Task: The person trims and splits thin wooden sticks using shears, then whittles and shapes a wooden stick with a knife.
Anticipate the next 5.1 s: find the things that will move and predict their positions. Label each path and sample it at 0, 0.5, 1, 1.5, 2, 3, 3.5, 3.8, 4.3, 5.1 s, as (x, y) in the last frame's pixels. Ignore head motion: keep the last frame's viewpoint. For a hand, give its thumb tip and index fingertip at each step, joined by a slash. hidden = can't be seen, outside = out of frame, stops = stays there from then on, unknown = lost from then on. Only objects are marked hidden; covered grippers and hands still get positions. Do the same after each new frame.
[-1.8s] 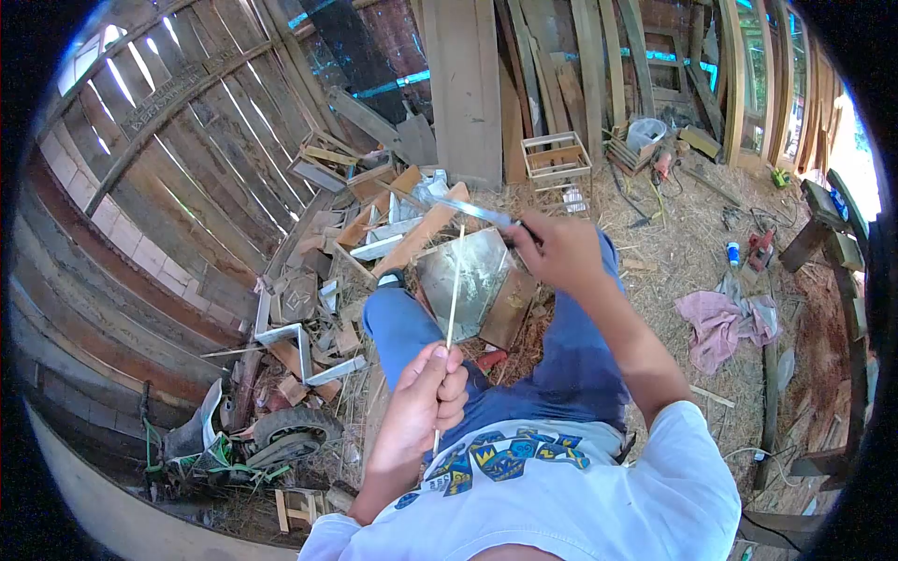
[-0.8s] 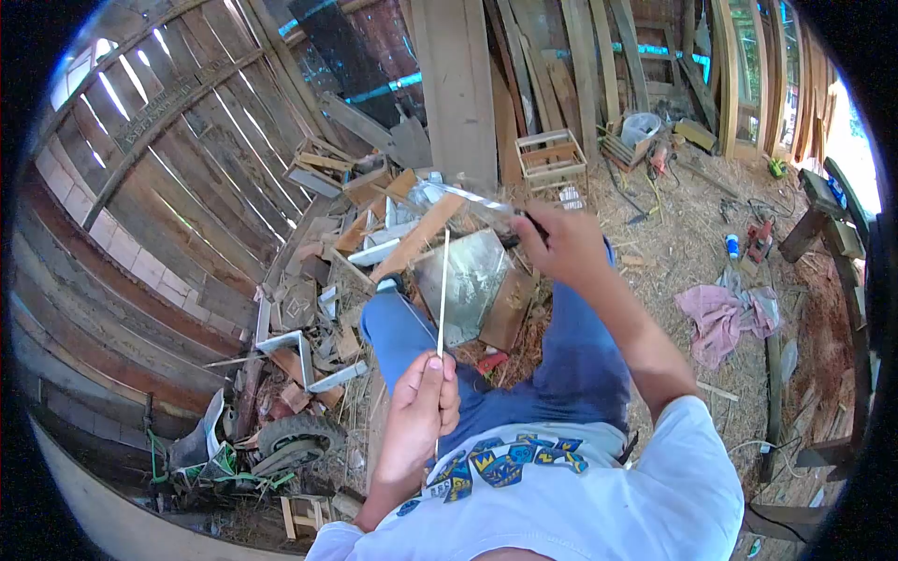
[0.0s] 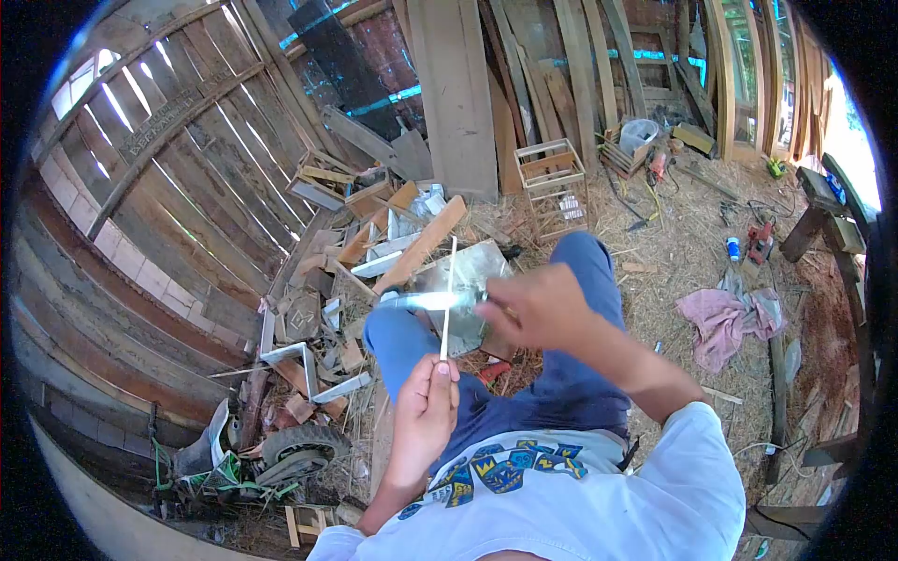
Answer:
knife with black handle: (460, 299) (455, 308) (453, 309) (454, 310) (454, 309) (468, 269) (479, 261) (491, 251) (443, 337) (452, 274)
left hand: (445, 364)/(458, 376) (444, 359)/(456, 372) (447, 360)/(459, 373) (446, 362)/(458, 375) (445, 359)/(458, 373) (445, 362)/(456, 375) (431, 361)/(447, 371) (423, 363)/(440, 375) (431, 365)/(446, 378) (436, 364)/(450, 381)
right hand: (481, 313)/(511, 307) (471, 321)/(501, 311) (469, 320)/(500, 310) (472, 320)/(499, 310) (467, 320)/(495, 310) (479, 289)/(498, 286) (496, 267)/(511, 274) (497, 264)/(508, 273) (459, 347)/(484, 330) (470, 304)/(498, 294)

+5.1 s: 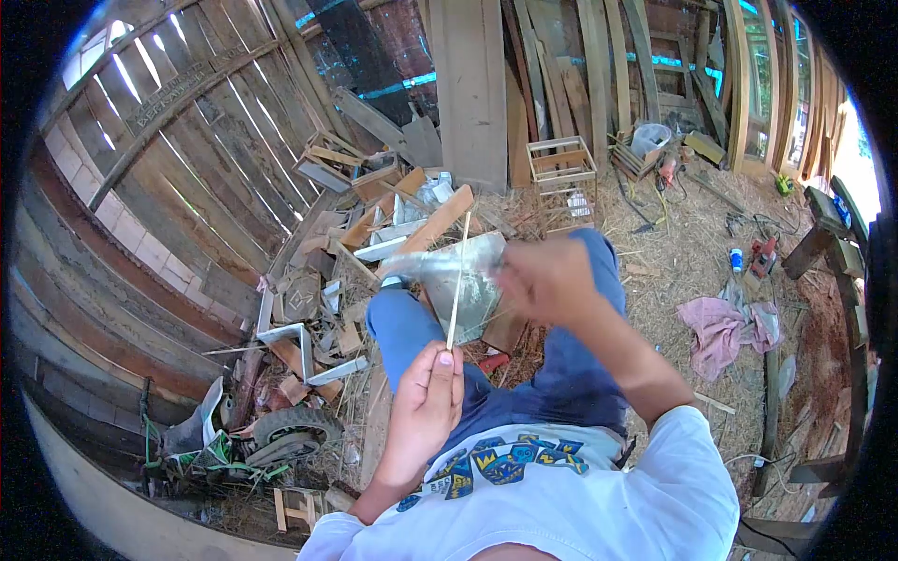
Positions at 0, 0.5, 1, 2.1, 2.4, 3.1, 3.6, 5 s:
knife with black handle: (470, 259) (470, 317) (473, 292) (511, 212) (479, 291) (468, 326) (469, 317) (466, 294)
right hand: (487, 291)/(515, 283) (489, 323)/(516, 312) (493, 305)/(523, 297) (522, 240)/(544, 247) (499, 302)/(527, 299) (490, 329)/(519, 317) (489, 322)/(519, 311) (491, 298)/(517, 290)

